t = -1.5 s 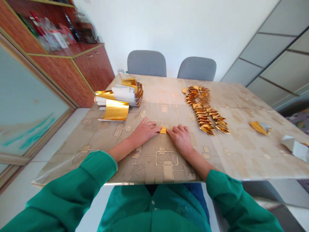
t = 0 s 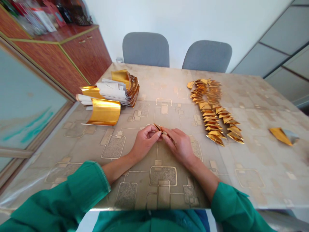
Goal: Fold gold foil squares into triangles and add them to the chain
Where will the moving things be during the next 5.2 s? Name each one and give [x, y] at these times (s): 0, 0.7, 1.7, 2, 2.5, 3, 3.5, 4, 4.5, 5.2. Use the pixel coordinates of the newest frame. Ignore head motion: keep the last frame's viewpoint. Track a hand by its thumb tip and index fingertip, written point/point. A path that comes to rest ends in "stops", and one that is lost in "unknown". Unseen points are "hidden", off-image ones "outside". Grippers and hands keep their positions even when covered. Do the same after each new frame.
small folded gold foil triangle: [160, 130] [159, 132] [161, 133] [160, 132] [162, 133] [162, 133] [162, 132] [195, 139] [236, 144] [237, 138]
left hand: [163, 132]/[160, 135] [161, 136]/[162, 130] [159, 134]/[160, 130] [164, 135]/[159, 133] [159, 135]/[160, 132] [161, 134]/[161, 132] [161, 132]/[160, 129] [163, 137]/[164, 127] [164, 136]/[166, 135] [164, 137]/[166, 136]
right hand: [163, 135]/[160, 128] [163, 135]/[163, 135] [166, 135]/[164, 128] [166, 135]/[164, 130] [167, 135]/[165, 130] [167, 134]/[166, 130] [168, 131]/[169, 131] [202, 137]/[206, 137] [243, 146]/[246, 149] [246, 140]/[248, 141]

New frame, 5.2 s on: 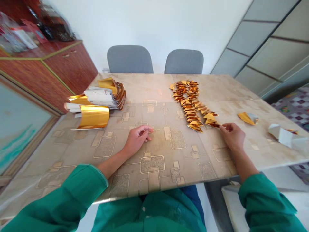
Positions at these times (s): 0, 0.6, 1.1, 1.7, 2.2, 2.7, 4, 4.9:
small folded gold foil triangle: [214, 125] [214, 126] hidden hidden [218, 131] stops
gold foil square with white back: hidden hidden hidden hidden hidden [98, 93] [152, 130] [153, 134]
left hand: [150, 131]/[153, 131] [150, 131]/[153, 131] [144, 133]/[152, 132] [87, 131]/[97, 122] unknown
right hand: [220, 126]/[222, 127] [221, 127]/[222, 128] [197, 122]/[196, 122] [205, 116]/[205, 116] [163, 121]/[161, 123] [163, 123]/[159, 125] [157, 132]/[153, 129] [159, 136]/[159, 138]

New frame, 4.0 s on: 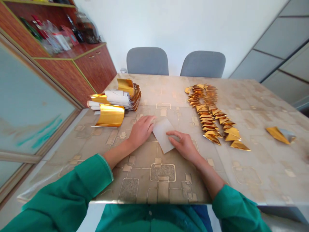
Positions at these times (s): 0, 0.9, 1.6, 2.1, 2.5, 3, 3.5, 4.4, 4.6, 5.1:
left hand: [154, 126]/[158, 124] [164, 147]/[166, 146] [168, 158]/[169, 142] [167, 159]/[169, 144] [167, 158]/[169, 143] [166, 159]/[171, 146] [166, 160]/[171, 146] [163, 152]/[166, 148] [161, 153]/[166, 148] [165, 146]/[165, 145]
right hand: [170, 138]/[166, 134] [172, 143]/[172, 145] [173, 138]/[173, 132] [171, 139]/[170, 134] [171, 138]/[170, 134] [170, 137]/[170, 133] [173, 141]/[172, 136] [171, 141]/[172, 138] [173, 142]/[175, 138] [167, 149]/[167, 142]

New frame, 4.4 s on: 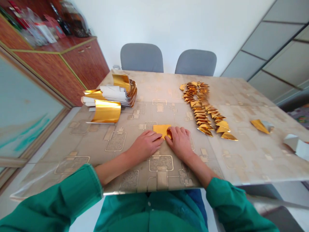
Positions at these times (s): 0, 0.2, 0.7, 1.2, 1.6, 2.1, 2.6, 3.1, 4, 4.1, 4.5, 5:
left hand: [161, 144]/[164, 141] [159, 146]/[163, 141] [162, 140]/[163, 139] [160, 139]/[159, 138] [158, 136]/[158, 133] [157, 133]/[155, 130] [159, 135]/[158, 130] [165, 150]/[165, 136] unknown
right hand: [168, 135]/[169, 132] [170, 136]/[171, 132] [164, 142]/[164, 135] [168, 135]/[167, 138] [169, 131]/[169, 135] [168, 130]/[171, 133] [168, 130]/[171, 133] [168, 130]/[172, 133] [168, 130]/[171, 133] [168, 130]/[171, 132] [167, 130]/[166, 126] [167, 133]/[166, 129]

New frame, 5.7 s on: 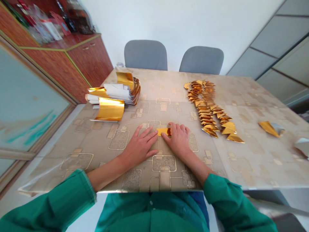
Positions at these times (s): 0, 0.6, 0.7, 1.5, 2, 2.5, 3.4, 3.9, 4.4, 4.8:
left hand: [158, 150]/[160, 136] [158, 147]/[159, 137] [159, 147]/[160, 137] [162, 137]/[162, 132] [160, 137]/[159, 138] [161, 139]/[159, 139] [159, 137]/[155, 137] [167, 148]/[168, 139] [167, 155]/[167, 139] [166, 154]/[165, 140]
right hand: [164, 132]/[169, 126] [183, 131]/[180, 126] [182, 129]/[179, 125] [172, 132]/[171, 129] [172, 135]/[174, 138] [171, 138]/[170, 138] [170, 135]/[173, 136] [170, 134]/[173, 136] [172, 132]/[173, 131] [169, 134]/[171, 133]

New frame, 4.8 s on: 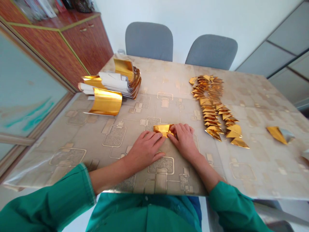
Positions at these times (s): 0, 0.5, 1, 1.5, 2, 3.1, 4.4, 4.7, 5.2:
gold foil square with white back: [164, 130] [163, 131] [166, 130] [165, 132] [165, 132] [167, 138] stops
left hand: [163, 154]/[164, 139] [155, 152]/[157, 140] [158, 138]/[160, 133] [158, 145]/[160, 141] [159, 149]/[161, 140] [160, 152]/[163, 142] [160, 135]/[168, 123] [161, 134]/[166, 130] [161, 138]/[164, 134]
right hand: [169, 134]/[171, 132] [173, 132]/[171, 132] [176, 128]/[173, 125] [173, 133]/[173, 135] [167, 137]/[167, 137] [183, 142]/[174, 137] [174, 132]/[170, 124] [172, 131]/[170, 132] [171, 139]/[168, 134]

